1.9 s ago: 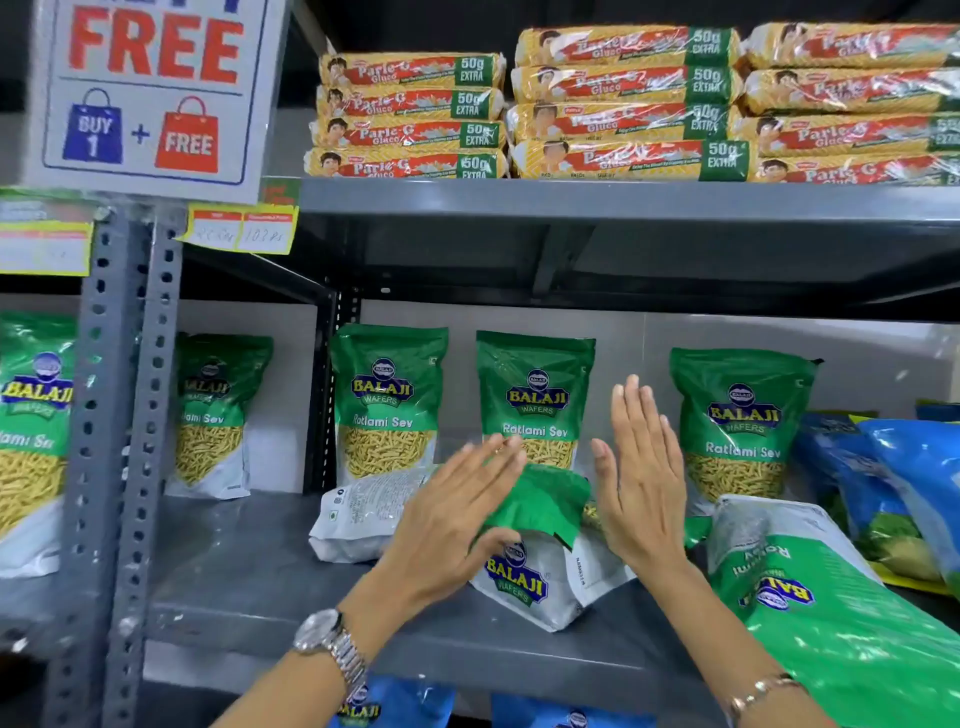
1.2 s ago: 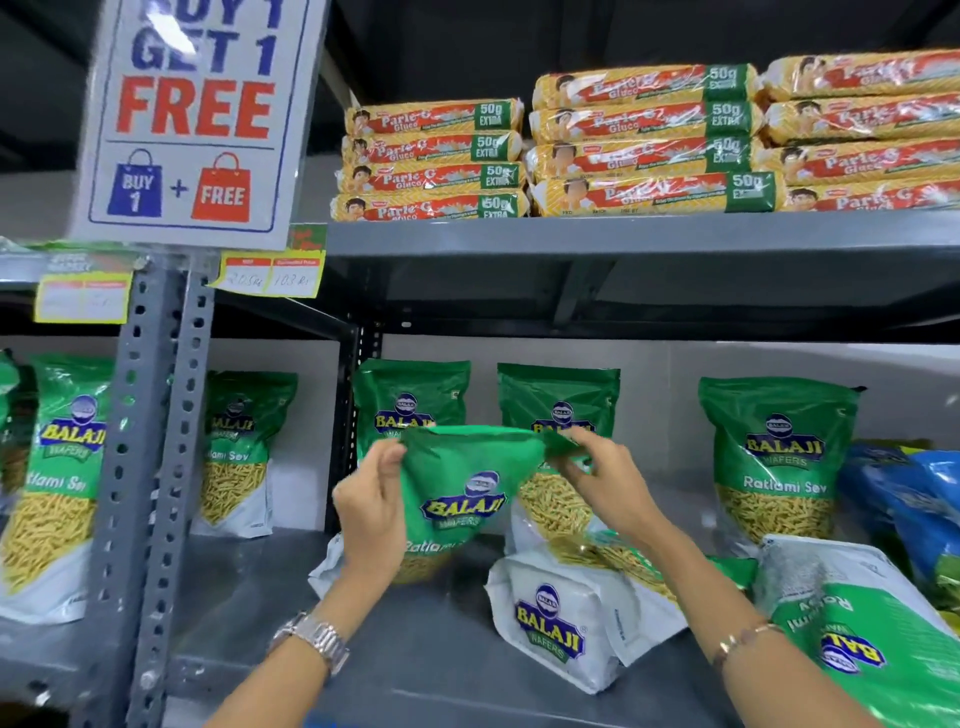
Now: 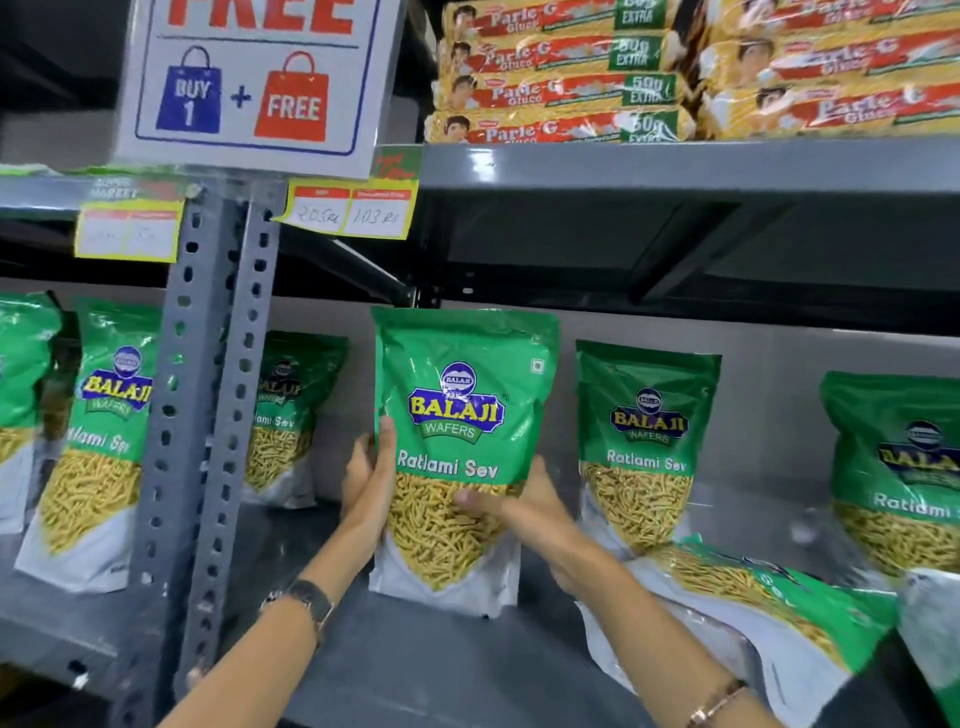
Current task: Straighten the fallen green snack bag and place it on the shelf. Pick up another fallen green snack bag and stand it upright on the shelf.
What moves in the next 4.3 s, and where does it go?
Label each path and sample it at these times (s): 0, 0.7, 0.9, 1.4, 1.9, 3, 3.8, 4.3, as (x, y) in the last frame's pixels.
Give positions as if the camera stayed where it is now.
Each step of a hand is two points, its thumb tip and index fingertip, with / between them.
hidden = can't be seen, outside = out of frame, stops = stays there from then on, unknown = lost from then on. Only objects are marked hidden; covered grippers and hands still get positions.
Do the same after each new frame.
green Balaji Ratlami Sev bag: (742, 615) (742, 615) (742, 615) (742, 615) (734, 624) (727, 510) (735, 512) (738, 524)
left hand: (387, 417)/(384, 427) (406, 470)/(402, 496) (402, 471)/(400, 487) (553, 530)/(506, 477) (703, 560)/(654, 574) (624, 331)/(621, 335) (758, 598)/(669, 516) (746, 614)/(663, 543)
right hand: (453, 495)/(495, 457) (443, 539)/(503, 493) (444, 539)/(505, 502) (737, 533)/(820, 522) (788, 615)/(802, 602) (810, 560)/(814, 549) (763, 608)/(790, 573) (773, 634)/(805, 598)

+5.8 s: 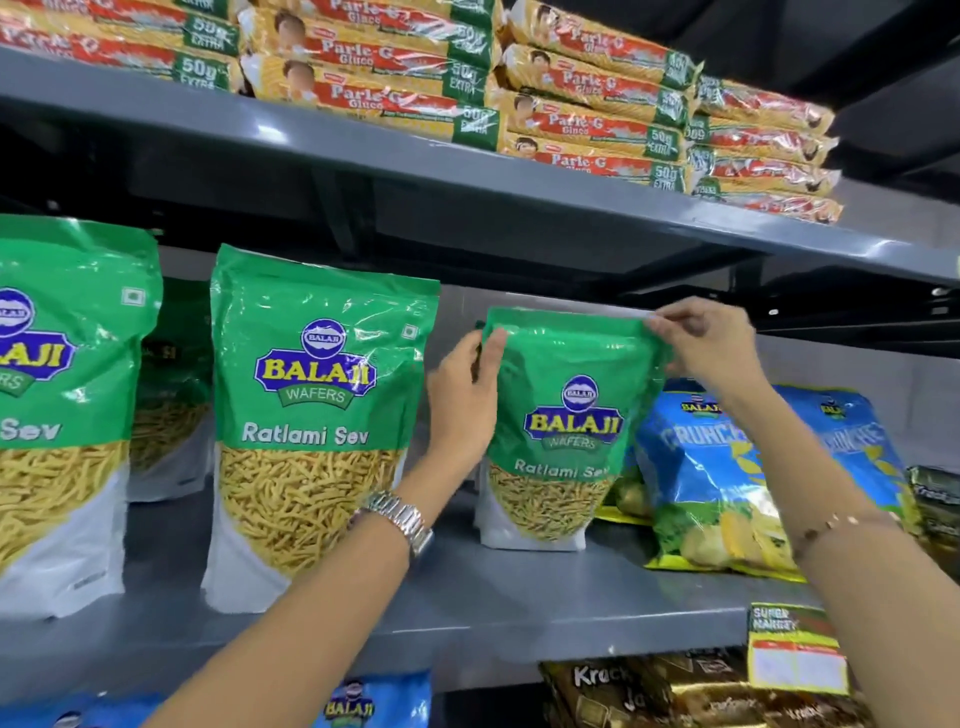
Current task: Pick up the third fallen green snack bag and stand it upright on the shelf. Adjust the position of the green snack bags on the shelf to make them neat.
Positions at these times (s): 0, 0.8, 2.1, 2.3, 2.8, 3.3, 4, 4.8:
green Balaji Ratlami Sev bag: (312, 432) (312, 432) (312, 432) (312, 432) (312, 432) (318, 434) (345, 434) (302, 432)
green Balaji Ratlami Sev bag: (564, 435) (546, 427) (560, 441) (574, 442) stops
left hand: (503, 328)/(510, 356) (485, 429)/(490, 437) (533, 565)/(491, 512) (547, 568)/(499, 507) (487, 520)/(434, 448) (271, 542)/(240, 494) (307, 544)/(277, 484) (25, 523)/outside
right hand: (649, 321)/(648, 316) (595, 405)/(590, 423) (554, 562)/(584, 484) (571, 568)/(588, 483) (589, 502)/(652, 480) (293, 554)/(357, 493) (328, 557)/(373, 498) (102, 563)/(121, 525)

